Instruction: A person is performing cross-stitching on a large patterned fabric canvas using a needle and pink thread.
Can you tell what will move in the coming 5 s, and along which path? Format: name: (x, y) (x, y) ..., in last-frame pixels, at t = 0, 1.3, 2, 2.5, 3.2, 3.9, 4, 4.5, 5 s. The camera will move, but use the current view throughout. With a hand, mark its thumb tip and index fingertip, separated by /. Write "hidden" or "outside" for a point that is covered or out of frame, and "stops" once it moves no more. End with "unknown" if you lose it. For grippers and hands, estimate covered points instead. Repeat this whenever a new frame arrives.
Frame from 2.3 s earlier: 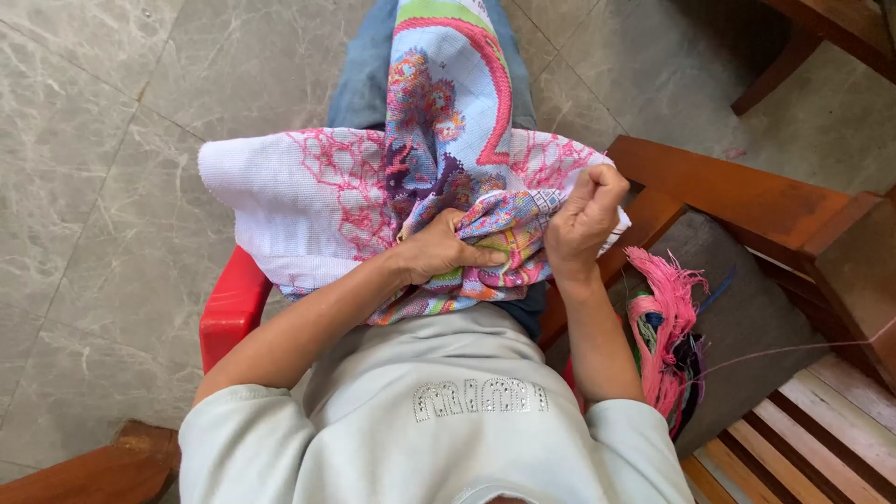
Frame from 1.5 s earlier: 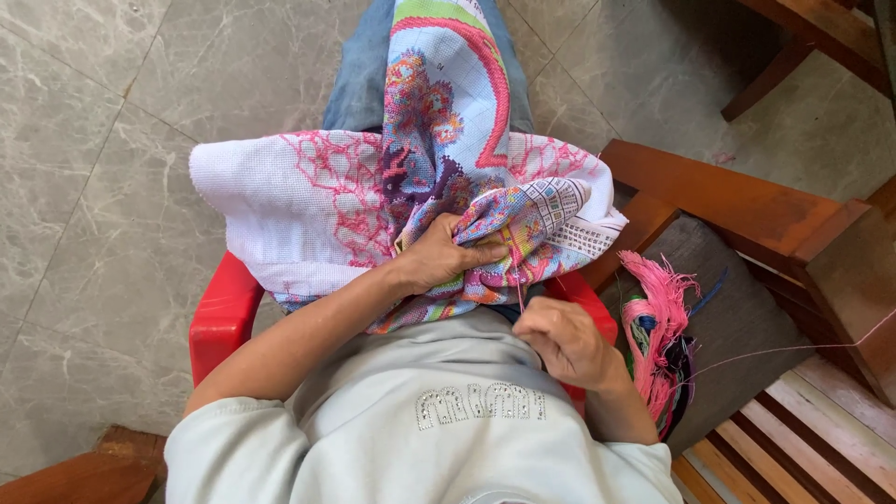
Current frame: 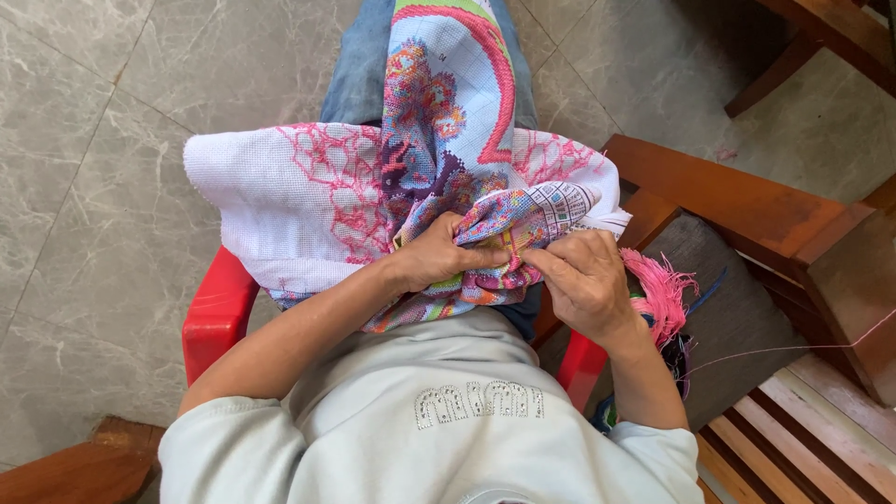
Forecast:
needle with pink thread: (517, 255) (513, 258) (516, 264) hidden hidden (499, 279) (490, 292) (528, 266) (514, 253)
left hand: (507, 262)/(509, 250) (505, 266)/(513, 257) (508, 271)/(516, 263) (509, 276)/(524, 264) (509, 259)/(512, 254) (505, 240)/(507, 232) (503, 238)/(507, 228) (508, 259)/(510, 244) (514, 261)/(514, 249)
right hand: (536, 260)/(528, 254) (523, 255)/(516, 258) (527, 261)/(519, 263) (524, 265)/(517, 270) (513, 265)/(509, 253) (484, 319)/(482, 319) (492, 340)/(481, 341) (542, 271)/(534, 269) (530, 257)/(520, 254)

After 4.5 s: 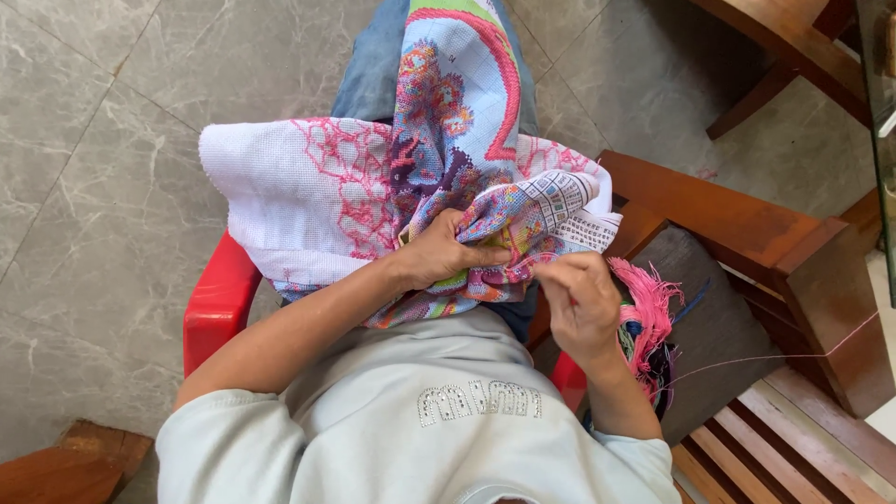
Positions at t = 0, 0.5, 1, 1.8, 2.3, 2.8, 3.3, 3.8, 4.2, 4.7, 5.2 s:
needle with pink thread: (531, 265) (518, 251) (520, 253) (518, 249) (518, 251) (530, 256) (545, 262) (485, 302) (523, 261) (545, 223) (518, 247)
right hand: (544, 269)/(537, 267) (532, 256)/(524, 253) (536, 256)/(526, 253) (530, 248)/(525, 247) (529, 248)/(524, 251) (524, 252)/(514, 247) (612, 256)/(611, 263) (489, 334)/(474, 332) (538, 271)/(528, 266) (560, 229)/(556, 233) (538, 249)/(525, 246)

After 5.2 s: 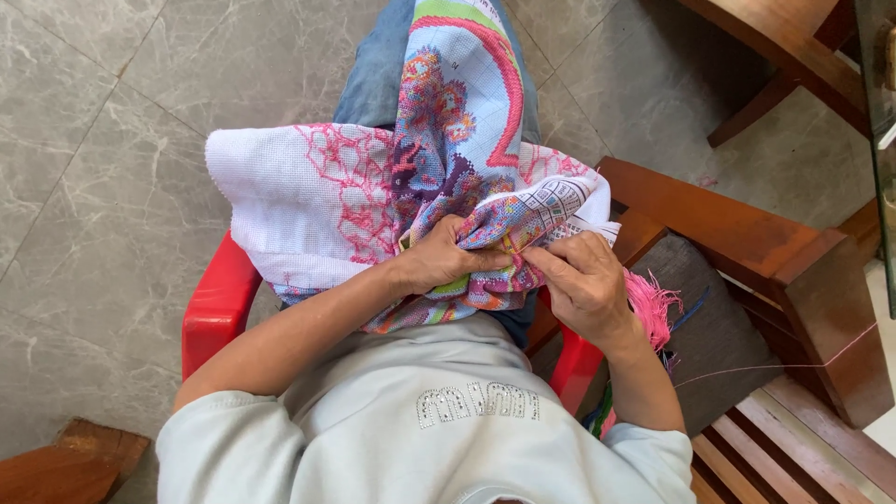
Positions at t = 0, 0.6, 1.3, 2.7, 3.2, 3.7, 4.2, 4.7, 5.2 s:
needle with pink thread: (519, 253) (520, 259) (518, 256) (483, 313) (477, 339) (533, 274) (520, 255) stops
left hand: (520, 262)/(517, 256) (509, 270)/(515, 262) (514, 261)/(523, 252) (521, 258)/(519, 245) (518, 243)/(514, 239) (511, 268)/(508, 261) (513, 261)/(511, 254) (519, 264)/(518, 257) (509, 260)/(510, 254)
right hand: (539, 255)/(526, 252) (541, 256)/(526, 262) (527, 256)/(523, 251) (479, 353)/(473, 349) (450, 382)/(464, 388) (547, 273)/(543, 272) (536, 264)/(528, 257) (545, 265)/(528, 258) (543, 259)/(529, 255)

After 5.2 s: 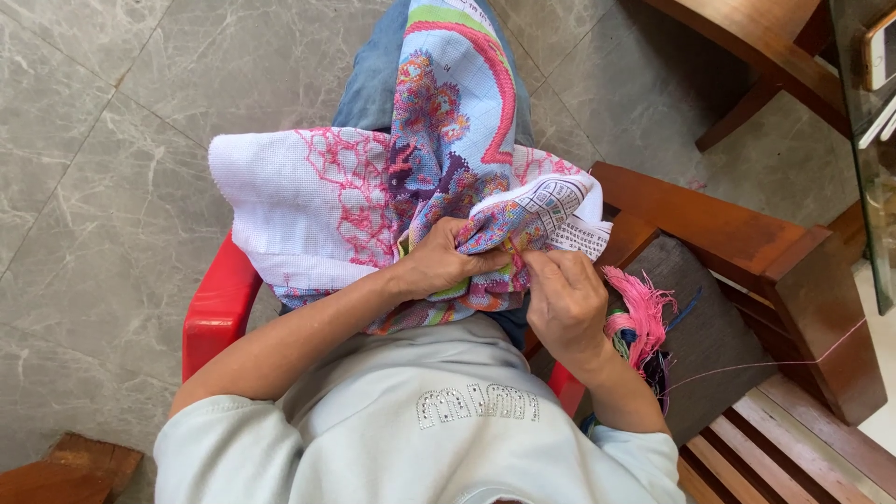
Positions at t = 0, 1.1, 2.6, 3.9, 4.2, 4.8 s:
left hand: (506, 260)/(507, 254) (513, 264)/(512, 246) (508, 258)/(509, 248) (508, 266)/(514, 257) (505, 265)/(517, 251) (515, 276)/(511, 260)
right hand: (539, 258)/(525, 254) (517, 252)/(512, 248) (539, 260)/(528, 254) (542, 257)/(527, 262) (527, 258)/(516, 260) (527, 264)/(516, 260)

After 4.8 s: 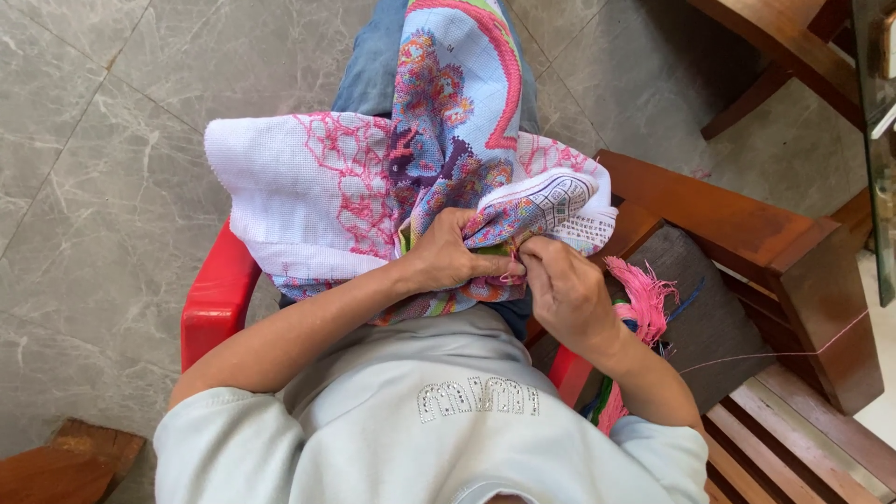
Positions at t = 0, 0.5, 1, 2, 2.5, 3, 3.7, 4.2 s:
needle with pink thread: (514, 252) (512, 242) (511, 231) (529, 254) (525, 241) stops
left hand: (520, 267)/(516, 251) (514, 260)/(512, 236) (513, 256)/(511, 245) (516, 254)/(516, 243) (521, 246)/(524, 239) (512, 251)/(521, 238) (515, 246)/(526, 234) (518, 245)/(527, 233)
right hand: (533, 255)/(522, 251) (506, 253)/(507, 244) (521, 244)/(515, 234) (543, 262)/(535, 259) (544, 245)/(534, 240) (547, 251)/(534, 247) (540, 244)/(529, 245) (536, 235)/(529, 236)

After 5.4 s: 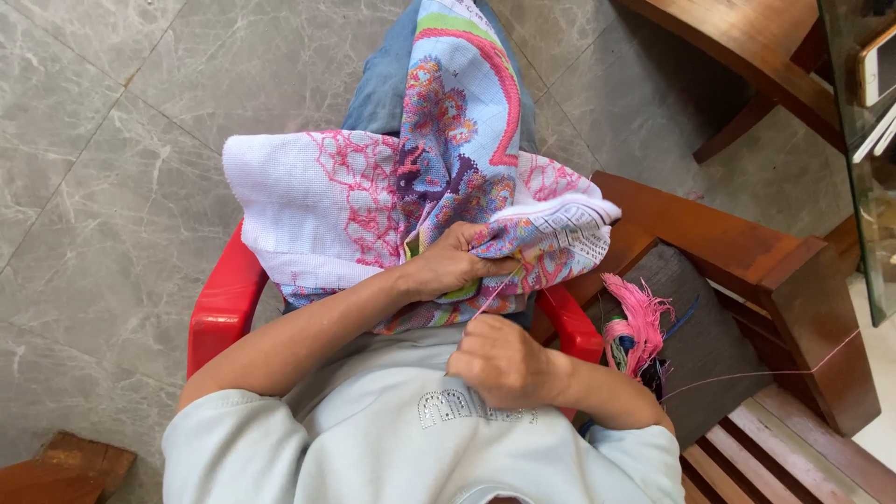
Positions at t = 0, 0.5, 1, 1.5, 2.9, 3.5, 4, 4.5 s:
needle with pink thread: (482, 309) (505, 279) (527, 251) (525, 252) (522, 265) (507, 277) (493, 289) (503, 294)
left hand: (525, 271)/(530, 252) (516, 259)/(523, 244) (518, 263)/(522, 251) (517, 262)/(521, 249) (512, 272)/(529, 253) (513, 263)/(522, 254) (507, 252)/(511, 241) (510, 262)/(507, 251)
right hand: (456, 364)/(444, 367) (571, 262)/(560, 262) (547, 256)/(536, 251) (548, 256)/(533, 257) (533, 266)/(527, 266) (518, 261)/(509, 260) (467, 330)/(477, 332) (510, 309)/(497, 302)

